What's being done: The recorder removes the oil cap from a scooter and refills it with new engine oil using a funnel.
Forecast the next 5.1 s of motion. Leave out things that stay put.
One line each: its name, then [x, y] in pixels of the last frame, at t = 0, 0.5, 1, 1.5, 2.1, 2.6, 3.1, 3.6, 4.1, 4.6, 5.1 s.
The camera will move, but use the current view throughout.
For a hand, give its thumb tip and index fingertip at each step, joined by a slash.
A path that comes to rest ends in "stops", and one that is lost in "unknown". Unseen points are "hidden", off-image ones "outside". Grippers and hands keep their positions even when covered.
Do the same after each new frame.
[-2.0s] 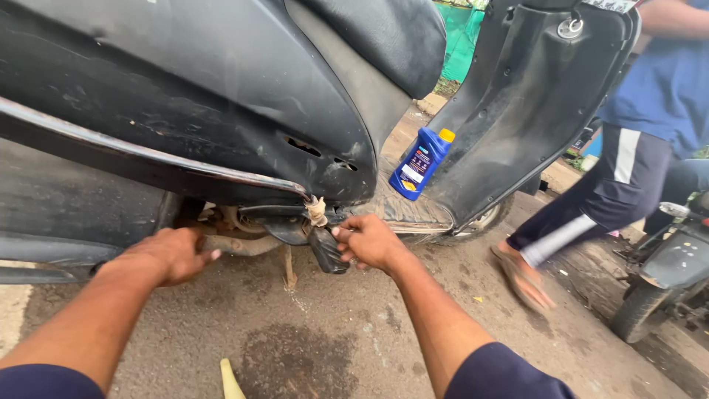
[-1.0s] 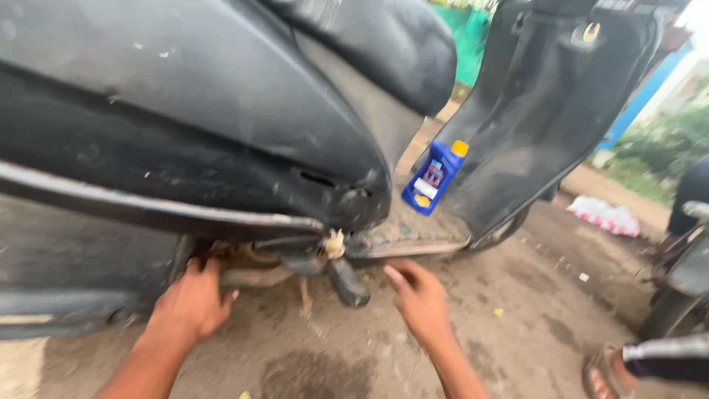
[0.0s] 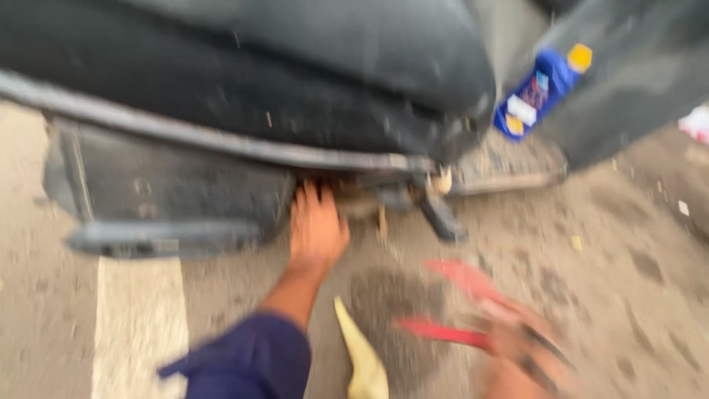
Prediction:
red-handled pliers: hidden [343, 334] [330, 299] [327, 269] [332, 253] [313, 258] [306, 239] [305, 245] [303, 233] [311, 211] [322, 223]
left hand: [343, 222]/[323, 191] [347, 217]/[328, 179] [350, 215]/[330, 185] [333, 194]/[325, 177] [335, 211]/[317, 202] [320, 207]/[303, 194] [317, 215]/[301, 222] [318, 206]/[296, 212] [319, 196]/[312, 212] [322, 202]/[330, 225] [337, 197]/[336, 213]

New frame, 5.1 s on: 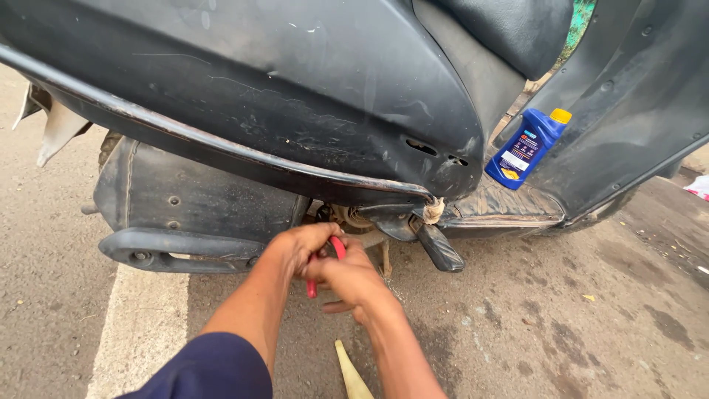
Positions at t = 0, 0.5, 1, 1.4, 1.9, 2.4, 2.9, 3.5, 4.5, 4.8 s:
red-handled pliers: [325, 253] [333, 257] [322, 219] [322, 227] [323, 236] [321, 240] [319, 245] [329, 229] [328, 227] [333, 232]
left hand: [340, 232]/[339, 247] [336, 219]/[330, 245] [321, 210]/[331, 226] [329, 204]/[342, 220] [329, 213]/[340, 219] [330, 212]/[339, 225] [328, 219]/[336, 229] [333, 214]/[341, 225] [328, 212]/[351, 224] [331, 218]/[353, 234]
right hand: [310, 279]/[333, 253] [347, 225]/[327, 246] [323, 214]/[322, 238] [329, 270]/[337, 253] [326, 209]/[334, 220] [311, 248]/[328, 242] [320, 228]/[332, 228] [345, 246]/[344, 233] [317, 250]/[327, 204] [321, 228]/[333, 233]

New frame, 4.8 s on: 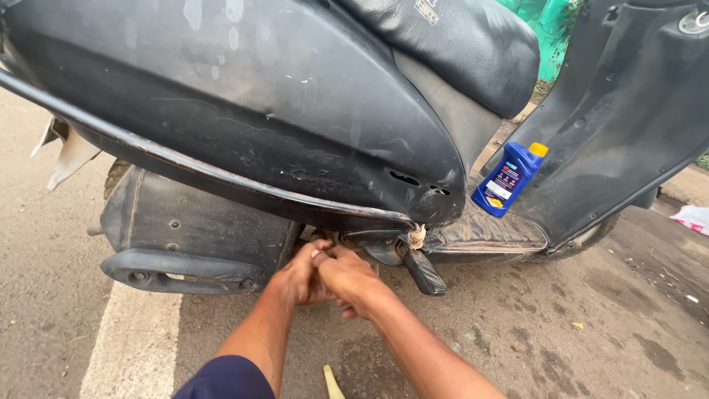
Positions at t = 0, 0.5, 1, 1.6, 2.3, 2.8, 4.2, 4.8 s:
red-handled pliers: [330, 257] [339, 269] [349, 282] [416, 374] [463, 378] stops
oil filler cap with dipstick: hidden [320, 237] [317, 249] [310, 245] [313, 240] [319, 256] [303, 354] [303, 354]
pale yellow funnel: [332, 383] [332, 383] [332, 383] [332, 383] [332, 383] [390, 365] [377, 258] [361, 250]
left hand: [329, 242]/[350, 259] [333, 235]/[348, 261] [323, 244]/[323, 269] [309, 241]/[315, 261] [308, 244]/[306, 261] [313, 258]/[307, 268] [328, 273]/[318, 270] [333, 258]/[329, 267]
right hand: [318, 254]/[331, 258] [346, 300]/[350, 279] [379, 325]/[378, 296] [435, 393]/[436, 369] unknown

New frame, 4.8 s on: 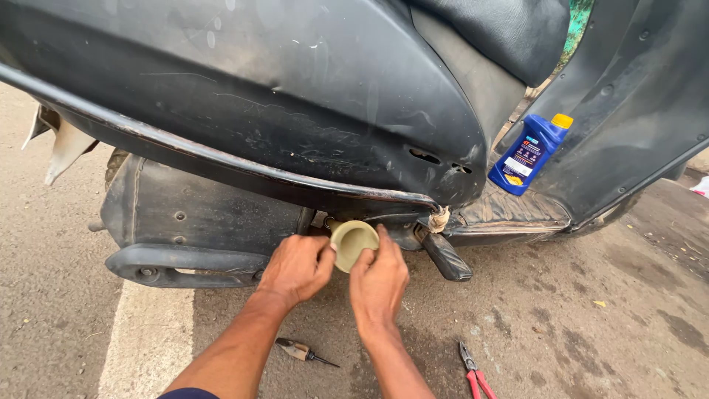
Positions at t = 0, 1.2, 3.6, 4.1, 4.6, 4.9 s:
pale yellow funnel: [354, 245] [329, 242] hidden [458, 165] [390, 178] hidden
blue engine oil bottle: [527, 155] [527, 155] [527, 155] [527, 155] [522, 264] [328, 389]
yellow bottle cap: [562, 121] [562, 121] hidden hidden [579, 194] [372, 298]
left hand: [331, 249]/[327, 258] [311, 210]/[302, 233] [372, 237]/[363, 234] [369, 240]/[361, 232] [331, 239]/[321, 223] [298, 250]/[313, 259]
right hand: [376, 247]/[382, 222] [309, 259]/[353, 238] unknown

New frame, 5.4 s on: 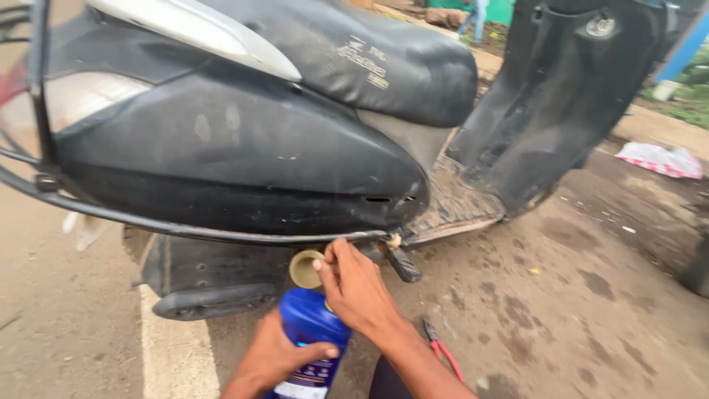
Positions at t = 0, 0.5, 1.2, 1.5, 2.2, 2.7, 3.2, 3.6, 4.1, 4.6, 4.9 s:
pale yellow funnel: [307, 268] [307, 268] [307, 268] [307, 268] [307, 268] [307, 268] [307, 268] [307, 268] [307, 268] [359, 244] [345, 262]
blue engine oil bottle: [310, 349] [311, 339] [321, 339] [325, 344] [316, 312] [311, 328] [317, 334] [347, 327] [380, 282] [362, 250] [345, 257]
yellow bottle cap: [330, 305] [345, 274] [358, 288] [363, 293] [354, 260] [369, 241] [381, 364] [356, 360] [329, 355] stops
left hand: [333, 346]/[317, 305] [336, 331]/[325, 304] [349, 343]/[331, 301] [355, 344]/[332, 297] [345, 312]/[327, 271] [339, 325]/[328, 285] [343, 343]/[317, 302] [375, 326]/[337, 313] [359, 274]/[348, 275] [341, 278]/[307, 236] [335, 260]/[331, 248]
right hand: [313, 264]/[329, 261] [328, 262]/[344, 273] [348, 302]/[351, 285] [342, 305]/[349, 289] [333, 271]/[336, 254] [380, 259]/[359, 253] [388, 373]/[372, 363] [357, 357]/[370, 318] [366, 302]/[394, 264] [378, 281]/[386, 228] [366, 288]/[365, 231]

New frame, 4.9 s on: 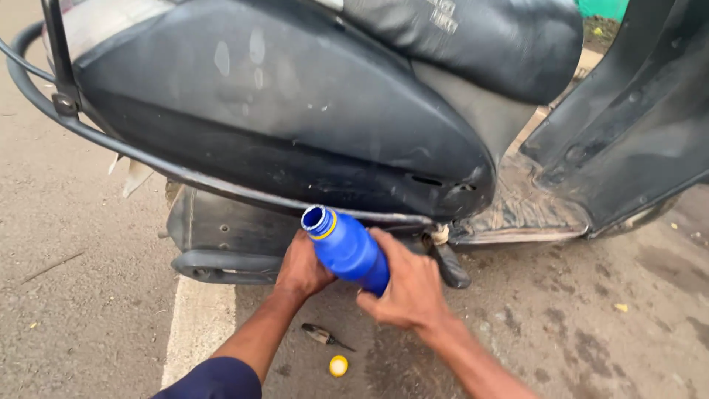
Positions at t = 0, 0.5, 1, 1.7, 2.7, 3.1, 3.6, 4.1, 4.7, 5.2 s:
blue engine oil bottle: [352, 253] [343, 245] [367, 254] [376, 253] [393, 260] [387, 270] [388, 277] [396, 288] stops
left hand: [343, 255]/[341, 241] [332, 251]/[320, 232] [336, 267]/[312, 226] [324, 271]/[308, 231] [326, 261]/[316, 229] [328, 264]/[316, 230] [328, 265]/[316, 229] [327, 266]/[316, 233] [323, 267]/[317, 230] [322, 270]/[317, 235]
right hand: [368, 291]/[376, 227] [356, 285]/[361, 233] [374, 271]/[391, 228] [379, 278]/[383, 229] [395, 282]/[404, 228] [389, 288]/[391, 242] [387, 293]/[394, 248] [394, 300]/[398, 253] [393, 302]/[399, 254] [394, 307]/[394, 253]

